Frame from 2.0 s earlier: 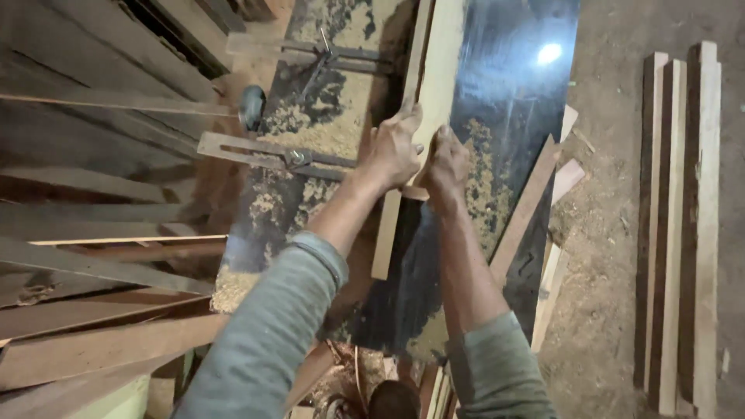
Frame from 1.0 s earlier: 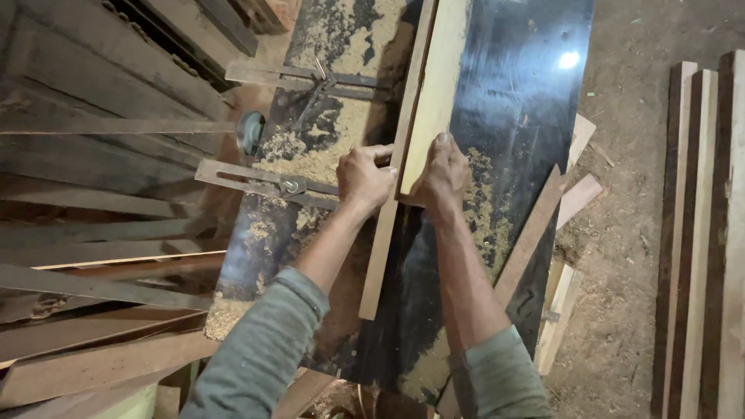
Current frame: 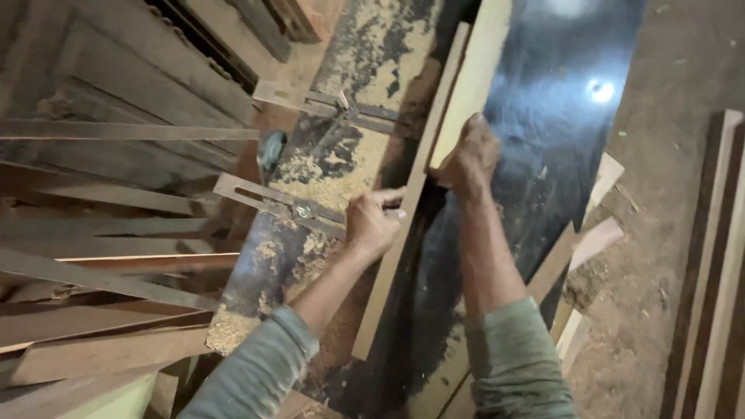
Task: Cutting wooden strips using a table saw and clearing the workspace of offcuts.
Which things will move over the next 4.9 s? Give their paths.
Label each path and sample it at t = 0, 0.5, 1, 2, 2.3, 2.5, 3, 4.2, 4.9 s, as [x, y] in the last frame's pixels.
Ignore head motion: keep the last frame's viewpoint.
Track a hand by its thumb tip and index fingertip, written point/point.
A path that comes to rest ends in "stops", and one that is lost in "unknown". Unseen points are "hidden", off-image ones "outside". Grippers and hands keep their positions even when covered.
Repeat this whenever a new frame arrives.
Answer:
pale wooden plank: [476, 72] outside [529, 149] outside outside outside outside [389, 360] [400, 327]
left hand: [402, 213]/[405, 193] [399, 208]/[407, 189] [383, 216]/[377, 195] outside outside outside outside outside outside
right hand: [468, 113]/[455, 124] [471, 51]/[489, 73] [523, 220]/[564, 183] outside outside outside [372, 418]/[390, 391] [399, 341]/[410, 321] [411, 308]/[419, 298]

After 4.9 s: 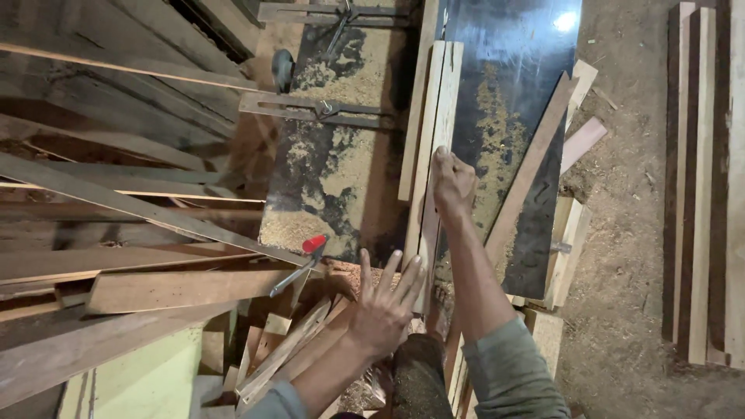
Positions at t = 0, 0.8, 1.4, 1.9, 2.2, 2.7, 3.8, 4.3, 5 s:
pale wooden plank: [434, 169] [438, 129] [442, 105] [441, 104] [439, 98] [442, 90] [443, 73] [443, 65] [445, 51]
left hand: [401, 302]/[428, 268] [406, 271]/[426, 233] [402, 252]/[424, 214] [402, 231]/[425, 196] [409, 226]/[425, 188] [412, 208]/[423, 178] [417, 174]/[428, 142] [422, 156]/[432, 126] [423, 137]/[433, 109]
right hand: [441, 147]/[443, 156] [444, 119]/[433, 136] [430, 189]/[432, 186] [439, 177]/[426, 187] [441, 169]/[445, 165] [443, 154]/[443, 149] [446, 117]/[441, 117] [451, 99]/[444, 103] [450, 87]/[439, 95]

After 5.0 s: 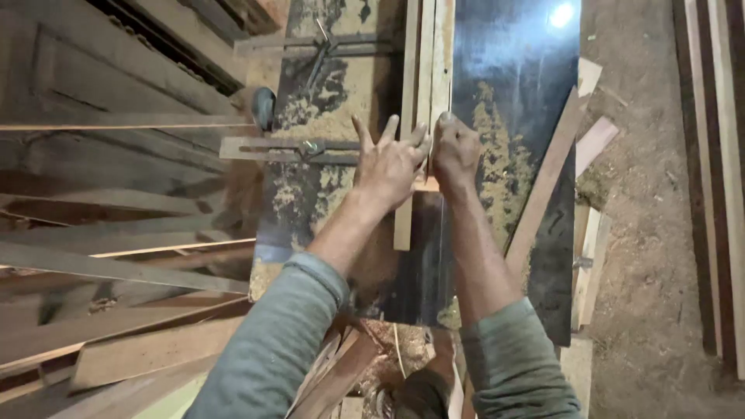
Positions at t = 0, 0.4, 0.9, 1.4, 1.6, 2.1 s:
pale wooden plank: [435, 79] [436, 66] [437, 51] [438, 39] [441, 33] outside
left hand: [419, 174]/[428, 142] [421, 165]/[431, 130] [420, 148]/[430, 117] [420, 135]/[430, 104] [422, 128]/[432, 96] [422, 80]/[432, 52]
right hand: [445, 117]/[433, 125] [444, 104]/[437, 107] [444, 91]/[437, 93] [447, 74]/[437, 81] [447, 67]/[436, 79] [448, 27]/[439, 45]

